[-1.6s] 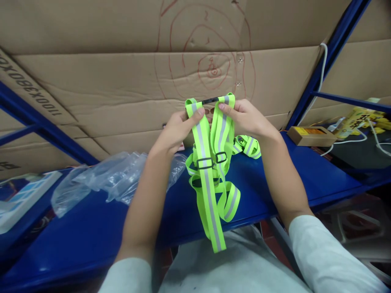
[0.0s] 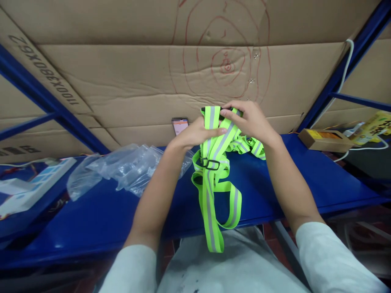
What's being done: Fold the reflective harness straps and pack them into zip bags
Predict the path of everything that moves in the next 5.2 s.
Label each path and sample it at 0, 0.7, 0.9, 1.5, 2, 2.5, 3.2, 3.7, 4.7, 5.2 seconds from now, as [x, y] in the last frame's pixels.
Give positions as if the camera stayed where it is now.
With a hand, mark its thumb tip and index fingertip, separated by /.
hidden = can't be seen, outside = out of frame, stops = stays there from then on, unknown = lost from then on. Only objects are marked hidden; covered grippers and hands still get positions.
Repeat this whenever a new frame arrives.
neon green reflective harness: [213, 167] [215, 163] [214, 168] [208, 168] [211, 163] [216, 156] [221, 149] [220, 153] [217, 144] [216, 142]
left hand: [230, 133]/[228, 122] [235, 144]/[235, 139] [235, 145]/[238, 141] [230, 144]/[228, 138] [234, 144]/[233, 135] [230, 152]/[233, 140] [244, 143]/[240, 130] [244, 148]/[237, 156] [238, 144]/[229, 148] [232, 152]/[227, 156]
right hand: [221, 112]/[218, 115] [229, 100]/[233, 118] [219, 107]/[226, 124] [210, 128]/[210, 125] [217, 112]/[224, 118] [227, 104]/[229, 118] [236, 87]/[239, 111] [231, 99]/[229, 108] [235, 108]/[228, 106] [233, 104]/[229, 108]

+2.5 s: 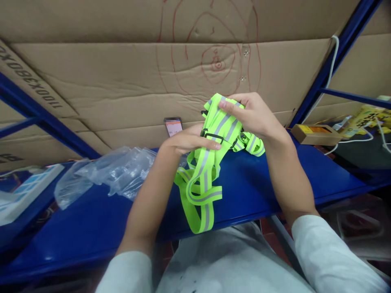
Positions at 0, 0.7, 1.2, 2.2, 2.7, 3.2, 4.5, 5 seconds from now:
neon green reflective harness: [209, 155] [214, 148] [212, 151] [209, 143] [207, 141] [208, 135] [203, 150] [210, 149]
left hand: [222, 150]/[225, 138] [236, 141]/[232, 127] [235, 145]/[229, 154] [229, 142]/[221, 147] [223, 151]/[219, 154] [224, 140]/[222, 136] unknown
right hand: [216, 102]/[220, 116] [225, 84]/[230, 109] [219, 96]/[219, 106] [223, 106]/[218, 103] [222, 102]/[219, 106] [216, 88]/[212, 112] [207, 115]/[195, 76] [211, 99]/[209, 125]

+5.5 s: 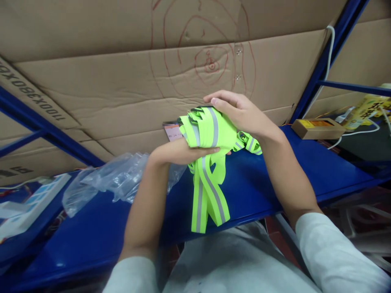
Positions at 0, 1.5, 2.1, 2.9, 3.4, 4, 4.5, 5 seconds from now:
neon green reflective harness: [208, 148] [206, 145] [207, 148] [199, 144] [194, 156] [192, 160] [202, 154] [205, 154]
left hand: [222, 151]/[228, 146] [205, 155]/[212, 139] [214, 159]/[212, 152] [210, 145]/[202, 147] [211, 141]/[203, 140] [209, 146]/[211, 143] [217, 153]/[220, 142] [218, 148]/[217, 140]
right hand: [206, 98]/[204, 104] [211, 124]/[217, 115] [208, 136]/[208, 122] [201, 113]/[199, 114] [185, 129]/[193, 121] [184, 130]/[193, 101] [190, 117]/[202, 120] [191, 126]/[197, 122]

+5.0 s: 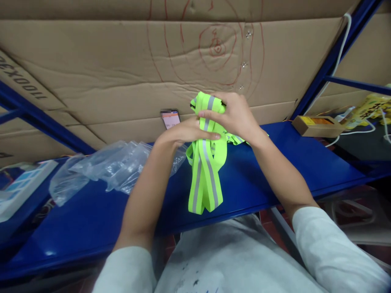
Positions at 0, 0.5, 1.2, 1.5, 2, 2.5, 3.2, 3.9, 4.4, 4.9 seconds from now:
neon green reflective harness: [207, 145] [209, 133] [221, 116] [219, 118] [225, 106] [223, 114] [214, 120] [204, 127] [212, 116] [215, 111]
left hand: [221, 139]/[220, 131] [221, 138]/[220, 130] [240, 134]/[236, 122] [232, 138]/[225, 126] [241, 132]/[238, 121] [234, 129]/[230, 121] [228, 137]/[224, 119] [225, 130]/[218, 114] [231, 134]/[226, 126] [222, 138]/[220, 122]
right hand: [195, 113]/[201, 109] [208, 99]/[211, 96] [219, 86]/[224, 71] [219, 85]/[225, 77] [223, 77]/[229, 62] [226, 77]/[230, 59] [213, 86]/[209, 95] [194, 113]/[199, 90] [207, 94]/[218, 81] [215, 79]/[214, 90]

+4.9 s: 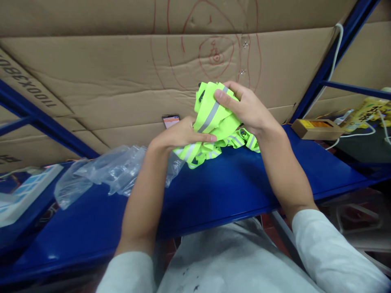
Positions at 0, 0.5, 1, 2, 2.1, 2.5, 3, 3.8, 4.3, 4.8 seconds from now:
neon green reflective harness: [214, 116] [212, 107] [208, 107] [207, 164] [208, 164] [205, 168] [204, 168] [201, 162] [203, 165] [217, 151]
clear plastic zip bag: hidden hidden hidden [170, 163] [170, 163] [170, 163] [170, 163] [170, 163] [170, 163] [164, 172]
left hand: [221, 142]/[219, 126] [213, 130]/[210, 129] [216, 118]/[211, 122] [214, 182]/[216, 178] [213, 181]/[213, 180] [207, 184]/[204, 186] [209, 180]/[203, 180] [205, 170]/[208, 156] [212, 176]/[201, 162] [162, 193]/[158, 172]
right hand: [212, 87]/[212, 97] [223, 64]/[194, 93] [230, 67]/[212, 74] [205, 161]/[209, 146] [206, 156]/[210, 148] [205, 155]/[201, 160] [202, 161]/[205, 153] [201, 165]/[194, 165] [197, 169]/[198, 164] [212, 147]/[211, 145]

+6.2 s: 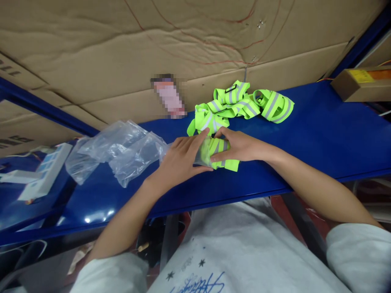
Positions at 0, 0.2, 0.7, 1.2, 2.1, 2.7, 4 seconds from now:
neon green reflective harness: [220, 154] [217, 154] [205, 152] [182, 164] [177, 172] [184, 166] [195, 164]
clear plastic zip bag: [194, 152] [192, 155] [181, 156] [180, 164] [174, 168] [179, 161] [191, 161]
left hand: [212, 169]/[210, 130] [214, 172]/[208, 133] [216, 169]/[200, 133] [220, 167]/[207, 137] [189, 149]/[192, 144] [171, 147]/[173, 135] [180, 148]/[169, 126]
right hand: [210, 161]/[215, 142] [209, 161]/[214, 141] [205, 155]/[209, 138] [202, 147]/[198, 170] [201, 166]/[192, 165] [206, 149]/[208, 143] [217, 142]/[222, 135]

